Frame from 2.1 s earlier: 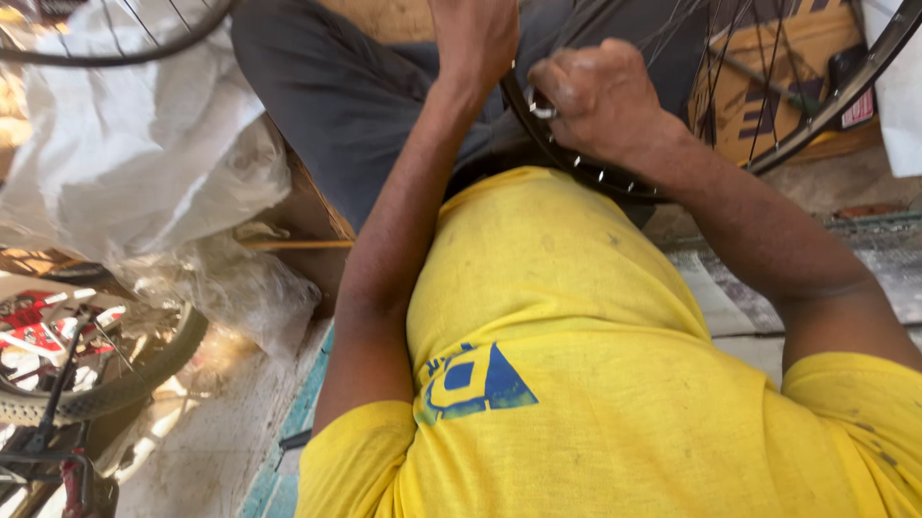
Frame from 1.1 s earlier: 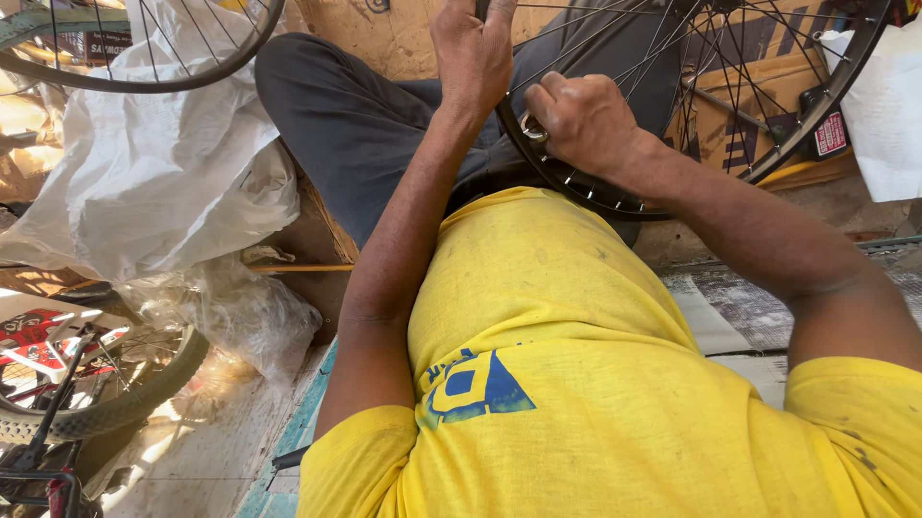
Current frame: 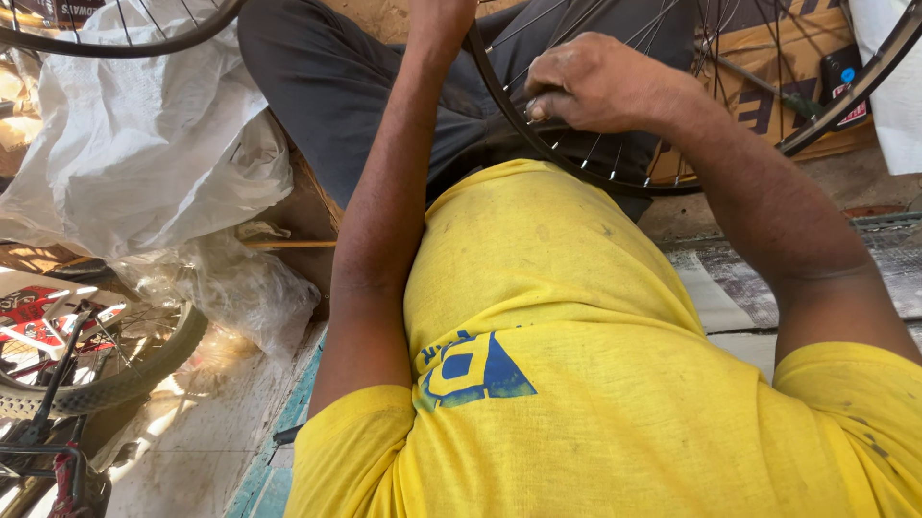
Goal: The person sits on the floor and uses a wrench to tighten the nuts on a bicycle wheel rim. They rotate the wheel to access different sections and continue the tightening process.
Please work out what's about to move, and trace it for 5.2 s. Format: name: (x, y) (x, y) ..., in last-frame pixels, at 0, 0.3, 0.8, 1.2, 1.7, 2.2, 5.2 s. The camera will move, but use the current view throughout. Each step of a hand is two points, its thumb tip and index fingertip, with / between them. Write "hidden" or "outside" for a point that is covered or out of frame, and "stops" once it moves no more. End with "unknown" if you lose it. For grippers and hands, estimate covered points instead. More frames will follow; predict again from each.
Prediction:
black spoked bicycle wheel: (699, 14) (699, 3) outside outside outside outside outside
small round metal spoke wrench: (534, 105) (531, 65) (520, 100) (522, 99) (524, 88) (520, 80) (518, 83)
left hand: outside/(470, 7) outside outside outside outside outside outside
right hand: (530, 112)/(539, 92) (537, 80)/(537, 61) (527, 123)/(518, 94) (532, 125)/(528, 106) (531, 116)/(524, 81) (530, 104)/(527, 75) (521, 104)/(532, 86)

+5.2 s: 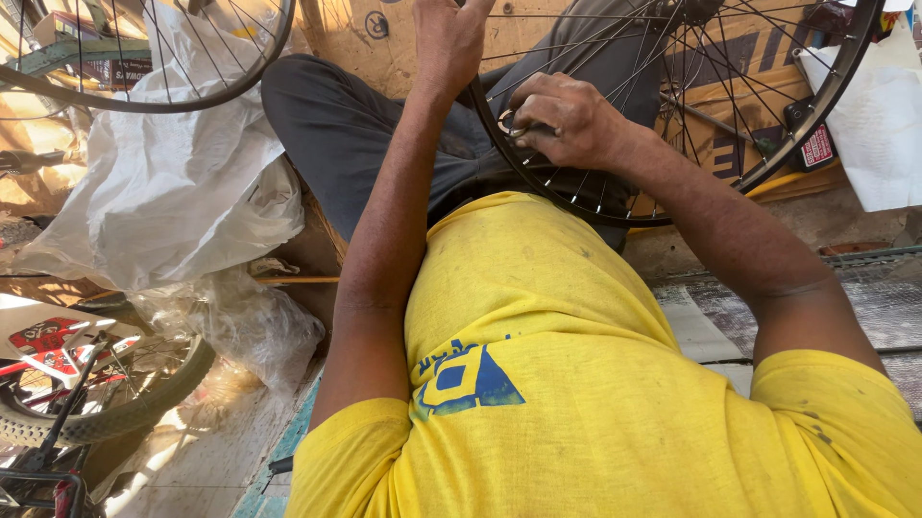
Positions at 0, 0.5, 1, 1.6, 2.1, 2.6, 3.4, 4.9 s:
black spoked bicycle wheel: (680, 17) (677, 26) (673, 35) outside (667, 6) (661, 10) (657, 8) hidden
small round metal spoke wrench: (513, 124) (507, 78) (499, 97) (500, 98) (496, 96) (494, 95) (487, 106) (505, 98)
right hand: (516, 142)/(526, 126) (507, 82)/(511, 75) (497, 93)/(501, 82) (504, 131)/(511, 111) (497, 125)/(481, 79) (485, 104)/(498, 72) (496, 119)/(480, 87) (505, 100)/(509, 92)

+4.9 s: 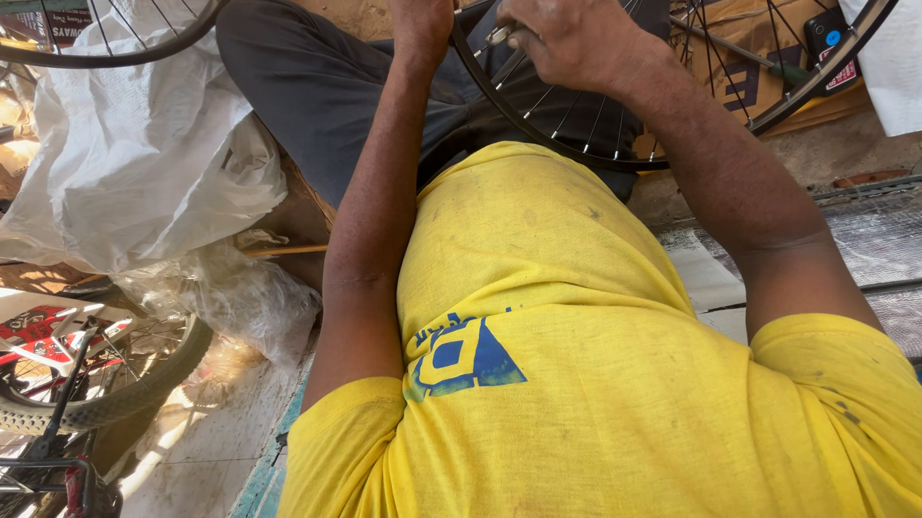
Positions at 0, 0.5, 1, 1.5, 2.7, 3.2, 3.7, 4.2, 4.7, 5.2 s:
small round metal spoke wrench: (501, 33) (491, 70) (500, 63) (491, 45) (479, 21) (485, 27) (477, 40) (485, 45) (483, 36) (491, 44)
right hand: (502, 36)/(506, 25) (497, 55)/(497, 65) (498, 86)/(485, 38) (510, 49)/(499, 41) (487, 49)/(484, 8) (486, 28)/(490, 12) (494, 51)/(477, 20) (484, 71)/(486, 50) (491, 48)/(486, 22) (478, 46)/(507, 45)

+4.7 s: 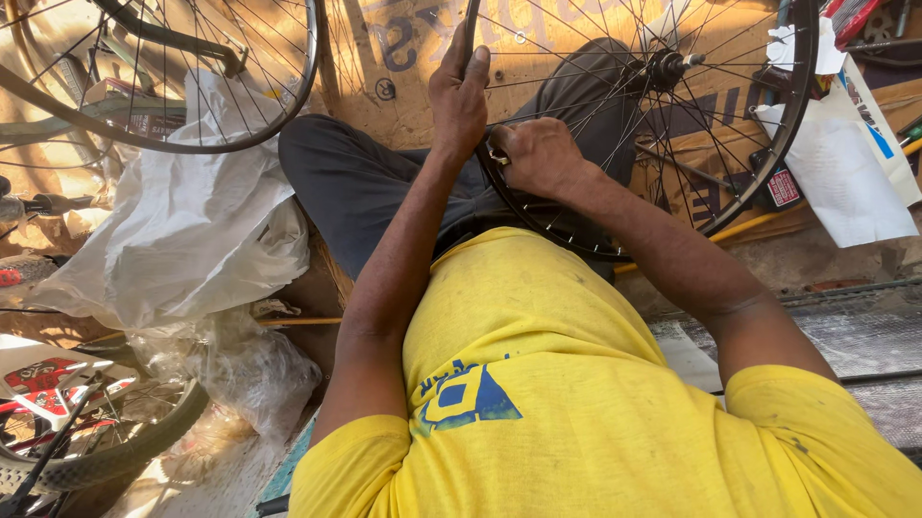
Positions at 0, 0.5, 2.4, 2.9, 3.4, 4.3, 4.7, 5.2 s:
black spoked bicycle wheel: (650, 72) (649, 77) outside (448, 27) (379, 56) (369, 89) (366, 82) (360, 69)
small round metal spoke wrench: (497, 150) (504, 155) (471, 150) (411, 94) (389, 100) hidden hidden hidden
left hand: (482, 57)/(466, 25) (486, 62)/(471, 26) outside unknown
right hand: (503, 159)/(500, 140) (493, 156)/(516, 157) (481, 196)/(482, 170) (400, 113)/(394, 86) (382, 113)/(371, 46) (388, 98)/(359, 65) (401, 141)/(376, 108) (400, 120)/(363, 87)

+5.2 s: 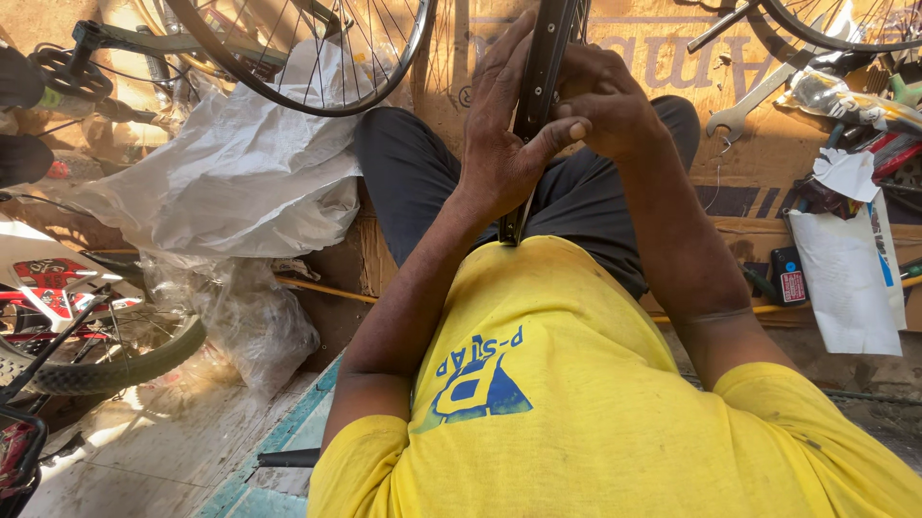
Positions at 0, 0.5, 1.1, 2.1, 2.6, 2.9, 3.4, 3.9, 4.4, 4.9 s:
black spoked bicycle wheel: (549, 60) (547, 49) (551, 59) (563, 40) (561, 19) (548, 29) (542, 34) (512, 50) (523, 52) (522, 45)
left hand: (582, 133)/(533, 38) (584, 133)/(531, 36) (576, 146)/(532, 67) (592, 77)/outside (577, 60)/outside (569, 69)/outside (562, 78)/outside (550, 75)/outside (562, 83)/(505, 4) (555, 106)/(504, 32)
right hand: (570, 112)/(536, 77) (556, 113)/(545, 76) (566, 99)/(572, 78) (506, 69)/(513, 28) (528, 83)/(530, 38) (496, 87)/(492, 61) (471, 85)/(483, 70) (523, 86)/(513, 60) (531, 86)/(527, 60) (519, 95)/(525, 78)

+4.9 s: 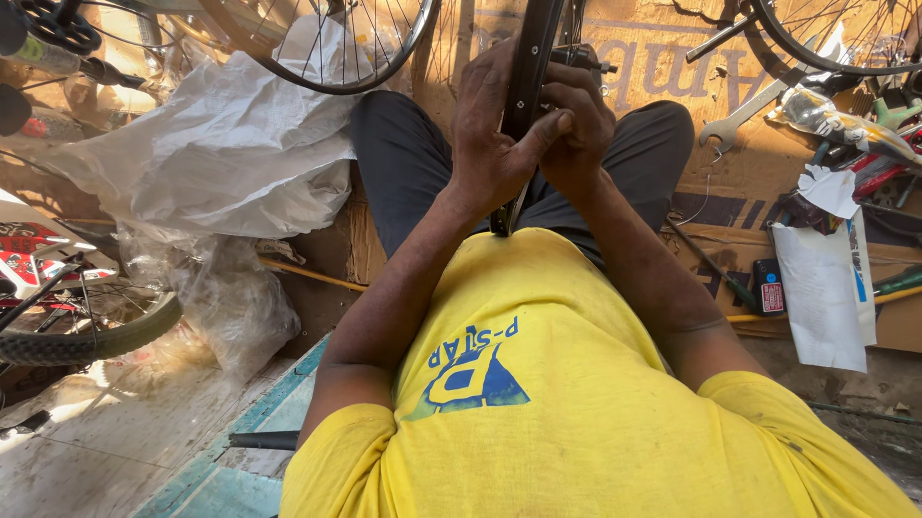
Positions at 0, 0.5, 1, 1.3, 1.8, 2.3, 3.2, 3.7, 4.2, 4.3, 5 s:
black spoked bicycle wheel: (540, 55) (537, 74) (542, 61) (571, 21) (575, 49) (572, 48) (559, 55) (564, 48) (551, 51) (548, 61) (541, 81)
left hand: (568, 117)/(524, 40) (577, 136)/(521, 41) (577, 96)/(532, 9) (581, 108)/(537, 9) (581, 99)/(543, 19) (592, 75)/(563, 6) (573, 99)/(533, 10) (575, 109)/(534, 22) (564, 99)/(518, 19) (565, 106)/(515, 24) (571, 147)/(524, 73)
right hand: (533, 104)/(540, 87) (552, 68)/(556, 43) (546, 117)/(542, 82) (549, 95)/(533, 65) (519, 80)/(530, 36) (523, 100)/(530, 61) (524, 122)/(531, 76) (494, 108)/(492, 89) (526, 103)/(516, 68) (536, 102)/(526, 78) (554, 68)/(545, 63)

